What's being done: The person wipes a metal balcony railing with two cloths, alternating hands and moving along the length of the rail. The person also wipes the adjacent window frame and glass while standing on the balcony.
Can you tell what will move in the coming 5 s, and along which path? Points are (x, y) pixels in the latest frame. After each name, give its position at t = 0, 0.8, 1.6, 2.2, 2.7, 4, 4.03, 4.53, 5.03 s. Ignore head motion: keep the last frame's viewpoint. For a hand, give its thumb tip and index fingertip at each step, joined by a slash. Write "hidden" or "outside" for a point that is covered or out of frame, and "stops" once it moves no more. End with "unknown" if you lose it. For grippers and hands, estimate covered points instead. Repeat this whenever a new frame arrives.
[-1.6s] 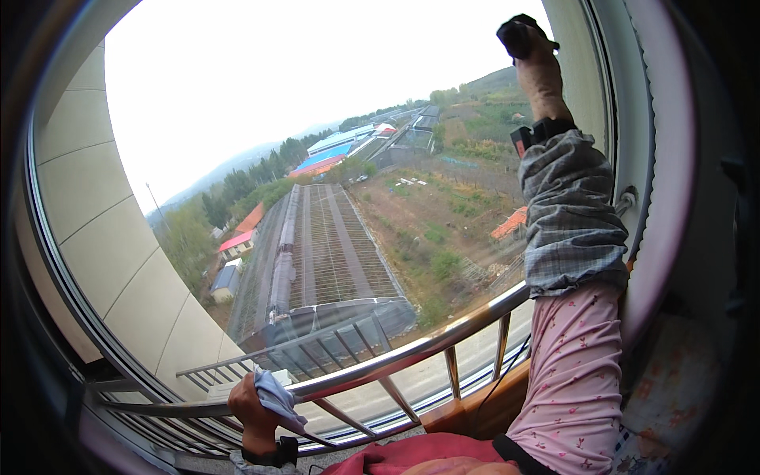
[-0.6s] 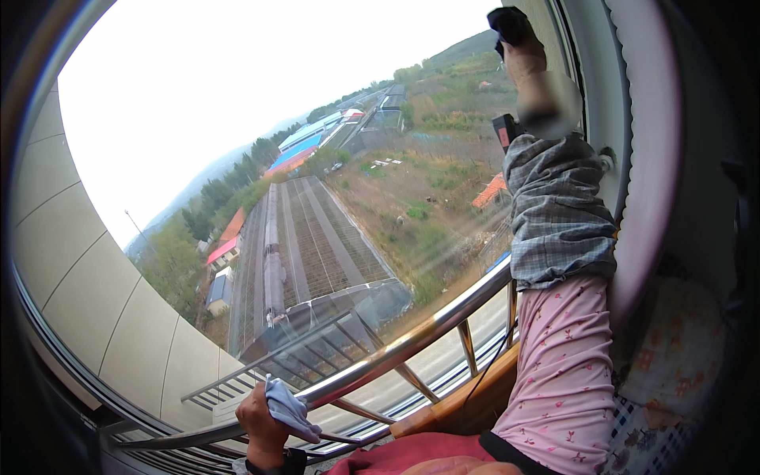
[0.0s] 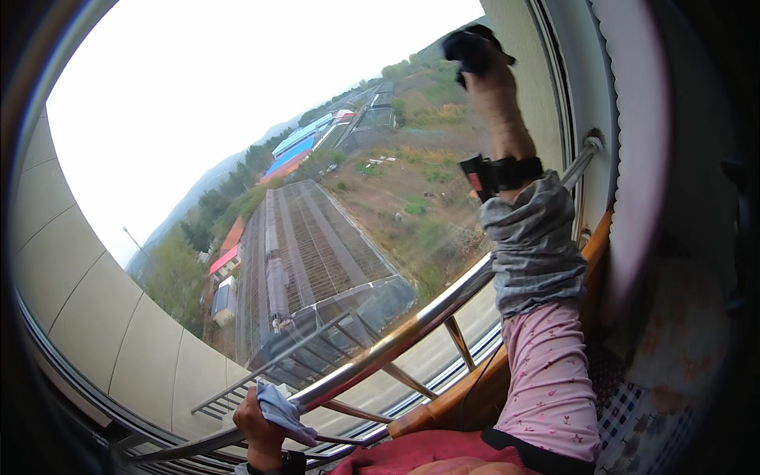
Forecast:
light blue cloth: (281, 412) (294, 408) (275, 415) (134, 401) (180, 320) (219, 296) (207, 298) (81, 361) (81, 223)
dark navy cloth: (473, 51) (553, 118) (275, 348) (335, 342) (336, 345) (327, 353) stops
left hand: (281, 400)/(263, 395) (286, 393)/(276, 395) (256, 406)/(249, 392) (122, 389)/(118, 394) (191, 310)/(170, 281) (244, 303)/(233, 282) (225, 299)/(210, 278) (75, 351)/(71, 352) (88, 197)/(68, 183)
right hand: (459, 62)/(461, 40) (538, 115)/(543, 110) (292, 364)/(263, 352) (338, 351)/(326, 338) (337, 355)/(325, 339) (329, 357)/(320, 345) stops

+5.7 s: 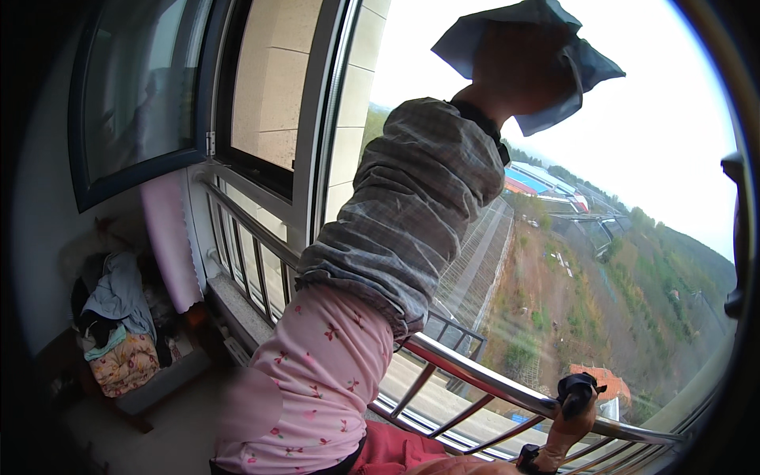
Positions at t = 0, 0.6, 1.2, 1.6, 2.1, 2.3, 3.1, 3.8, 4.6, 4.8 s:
light blue cloth: (534, 64) (382, 34) (514, 42) (631, 112) (449, 36) (387, 58) (365, 229) (386, 109) (599, 225) (542, 110)
left hand: (574, 66)/(567, 47) outside (564, 29)/(552, 8) (663, 131)/(663, 108) (484, 22)/(475, 1) (419, 34)/(408, 13) (390, 235)/(362, 195) (411, 112)/(396, 67) (614, 259)/(636, 238) (589, 142)/(590, 107)
right hand: (566, 396)/(585, 385) (584, 399)/(602, 395) (562, 397)/(579, 385) (567, 396)/(579, 385) (573, 396)/(589, 389) (580, 396)/(592, 390) (578, 389)/(591, 382) (566, 399)/(589, 385) (565, 400)/(586, 388) (566, 400)/(594, 389)

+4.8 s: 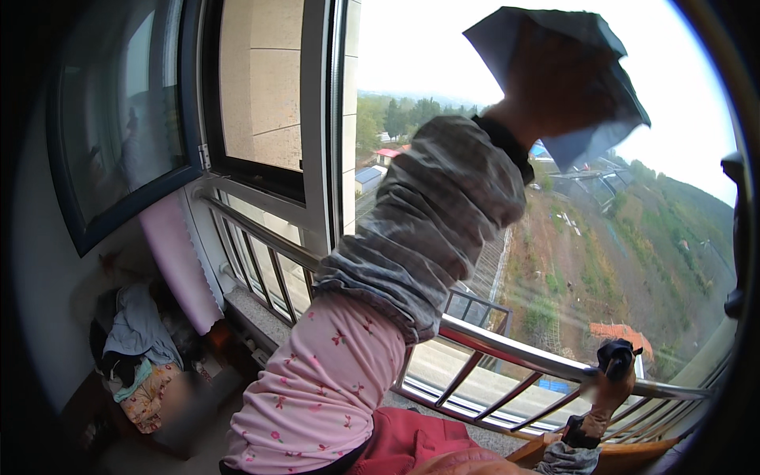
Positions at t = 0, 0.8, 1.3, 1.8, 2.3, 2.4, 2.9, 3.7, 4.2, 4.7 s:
light blue cloth: (563, 81) (506, 93) (442, 17) (403, 3) (428, 76) (470, 104) (571, 199) (459, 323) (342, 271) (445, 328)
left hand: (613, 112)/(611, 77) (540, 109)/(540, 58) outside outside (448, 61)/(431, 19) (490, 101)/(484, 54) (574, 173)/(578, 156) (481, 341)/(484, 316) (366, 273)/(354, 264) (460, 351)/(476, 327)

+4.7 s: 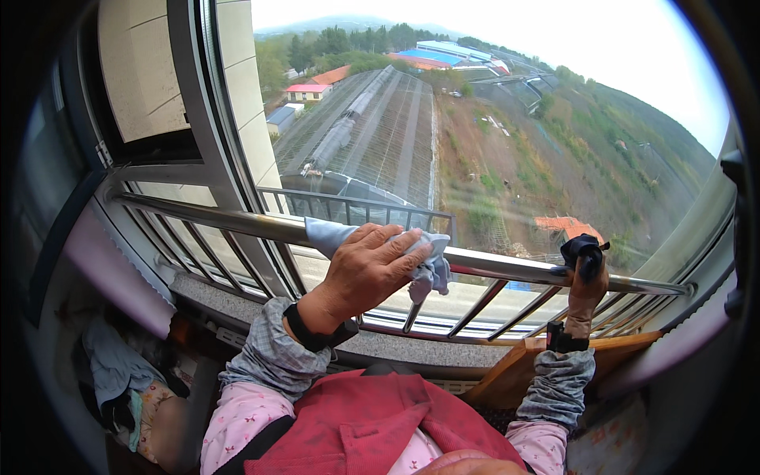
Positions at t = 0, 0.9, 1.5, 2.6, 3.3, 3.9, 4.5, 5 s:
light blue cloth: (386, 252) (348, 241) (349, 241) (409, 253) (406, 253) (332, 241) (486, 274) (464, 284)
dark navy cloth: (583, 253) (439, 242) (530, 277) (583, 260) (581, 259) (585, 260) (603, 260) (475, 201)
left hand: (410, 273)/(421, 243) (387, 262)/(347, 237) (388, 257)/(346, 241) (436, 279)/(416, 244) (431, 271)/(399, 243) (361, 261)/(330, 226) (493, 307)/(498, 239) (455, 214)/(457, 202)
right hand: (578, 258)/(590, 249) (430, 279)/(425, 258) (546, 270)/(546, 256) (589, 254)/(598, 252) (589, 253)/(596, 253) (592, 252)/(600, 249) (616, 250)/(613, 244) (492, 236)/(519, 198)

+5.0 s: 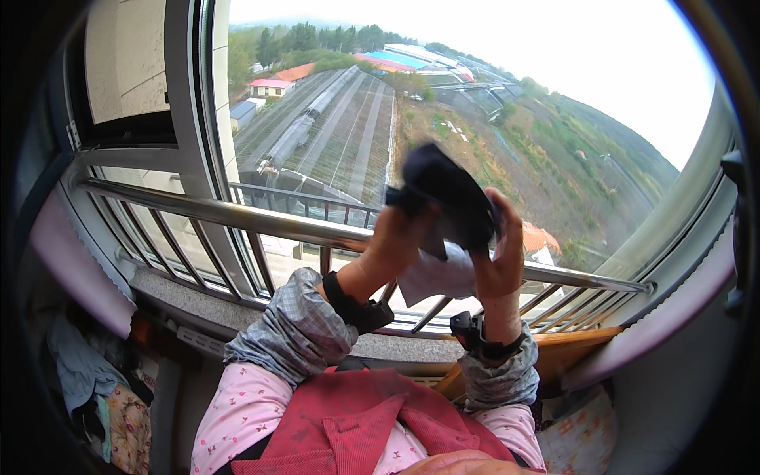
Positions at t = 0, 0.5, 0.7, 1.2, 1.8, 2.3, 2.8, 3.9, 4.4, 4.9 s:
light blue cloth: (437, 275) (471, 266) (519, 276) (456, 264) (548, 279) (560, 280) (563, 282) (456, 262) (541, 277) (501, 271)
dark navy cloth: (446, 198) (381, 234) (347, 221) (353, 223) (343, 222) (331, 214) (322, 216) (337, 231) (349, 235) (334, 234)
left hand: (426, 210)/(427, 199) (375, 217)/(361, 185) (348, 216)/(327, 184) (351, 218)/(331, 192) (346, 216)/(322, 198) (330, 212)/(312, 194) (338, 211)/(315, 191) (339, 225)/(319, 203) (348, 229)/(324, 203) (339, 227)/(316, 201)
right hand: (464, 230)/(489, 196) (433, 246)/(439, 241) (513, 251)/(509, 254) (394, 250)/(403, 231) (545, 257)/(542, 262) (559, 262)/(557, 260) (561, 263)/(555, 264) (405, 268)/(407, 235) (532, 256)/(526, 261) (476, 257)/(478, 248)

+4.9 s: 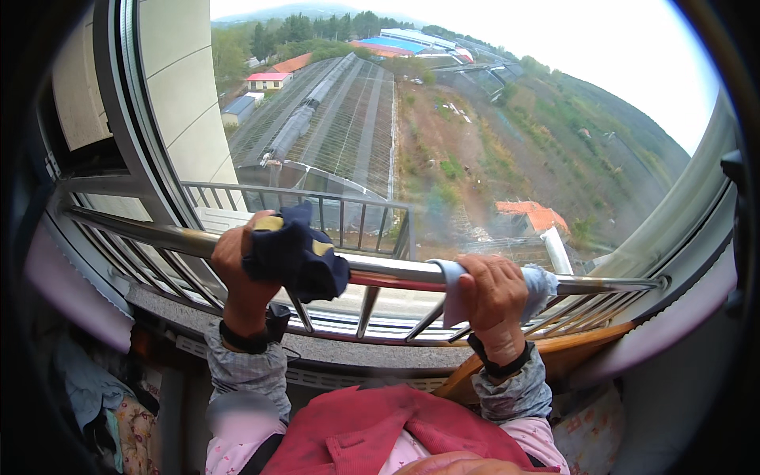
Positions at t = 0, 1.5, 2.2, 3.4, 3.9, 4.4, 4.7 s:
light blue cloth: (496, 289) (629, 292) (555, 290) (573, 291) (572, 344) (540, 345) (542, 338)
dark navy cloth: (296, 253) (453, 257) (483, 259) (472, 260) (441, 241) (436, 242) (458, 257)
left hand: (303, 244)/(273, 217) (437, 253)/(429, 228) (453, 252)/(447, 236) (448, 253)/(441, 231) (431, 247)/(412, 213) (426, 247)/(407, 212) (441, 255)/(430, 223)
right hand: (465, 273)/(469, 260) (638, 272)/(633, 271) (543, 280)/(540, 270) (571, 279)/(576, 270) (597, 340)/(590, 334) (521, 344)/(521, 337) (539, 337)/(535, 337)

